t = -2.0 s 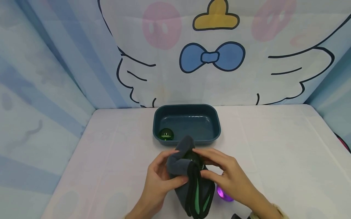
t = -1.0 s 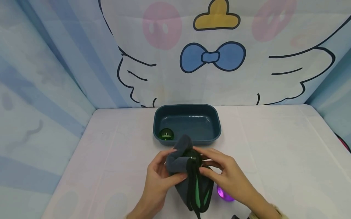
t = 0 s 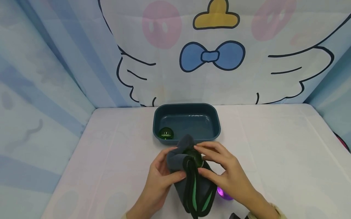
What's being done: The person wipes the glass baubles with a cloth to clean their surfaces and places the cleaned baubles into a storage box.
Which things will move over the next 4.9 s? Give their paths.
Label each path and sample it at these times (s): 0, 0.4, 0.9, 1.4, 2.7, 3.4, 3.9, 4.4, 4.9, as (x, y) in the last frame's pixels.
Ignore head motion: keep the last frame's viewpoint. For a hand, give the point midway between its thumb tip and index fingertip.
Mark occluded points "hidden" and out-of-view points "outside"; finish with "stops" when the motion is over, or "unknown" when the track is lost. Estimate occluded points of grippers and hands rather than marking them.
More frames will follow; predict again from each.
gray and green cloth: (189, 178) (189, 179) (189, 177) (189, 179) (188, 175) (185, 173) (181, 175) (179, 178) (180, 180)
large green glass bauble: (194, 158) (196, 159) (195, 159) (195, 160) (194, 160) (192, 153) (196, 144) (194, 135) (189, 131)
left hand: (184, 159) (185, 160) (183, 159) (185, 161) (183, 157) (178, 157) (174, 159) (173, 163) (173, 165)
right hand: (197, 158) (197, 161) (195, 162) (197, 159) (196, 156) (197, 148) (200, 139) (196, 131) (191, 127)

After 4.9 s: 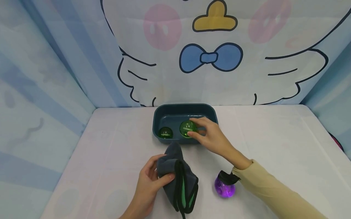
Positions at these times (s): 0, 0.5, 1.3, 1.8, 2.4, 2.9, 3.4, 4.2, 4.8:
gray and green cloth: (179, 178) (180, 179) (181, 181) stops
large green glass bauble: (189, 129) (189, 128) (189, 130) (188, 129) (175, 124) stops
left hand: (172, 163) (173, 164) (175, 166) (176, 166) (178, 166) stops
right hand: (190, 127) (189, 125) (189, 128) (188, 126) (193, 128) (201, 135) (208, 147) (217, 177) (222, 185)

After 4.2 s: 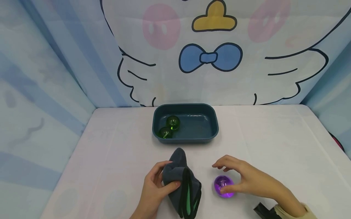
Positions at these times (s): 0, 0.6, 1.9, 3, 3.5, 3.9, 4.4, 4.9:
gray and green cloth: (183, 183) (182, 182) (183, 180) (188, 171) (189, 170) (188, 169) (186, 171) (185, 171)
purple glass bauble: (224, 186) (224, 187) (210, 170) (198, 159) (197, 157) hidden hidden hidden
left hand: (178, 169) (177, 168) (178, 164) (182, 156) (186, 153) (182, 152) stops
right hand: (216, 177) (222, 185) (210, 169) (194, 160) (192, 157) (191, 158) (191, 155) (192, 160)

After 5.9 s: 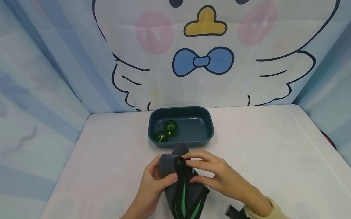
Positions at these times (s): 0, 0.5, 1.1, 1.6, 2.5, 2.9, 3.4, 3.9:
right hand: (189, 171) (190, 166) (191, 167) (191, 169) (189, 164) stops

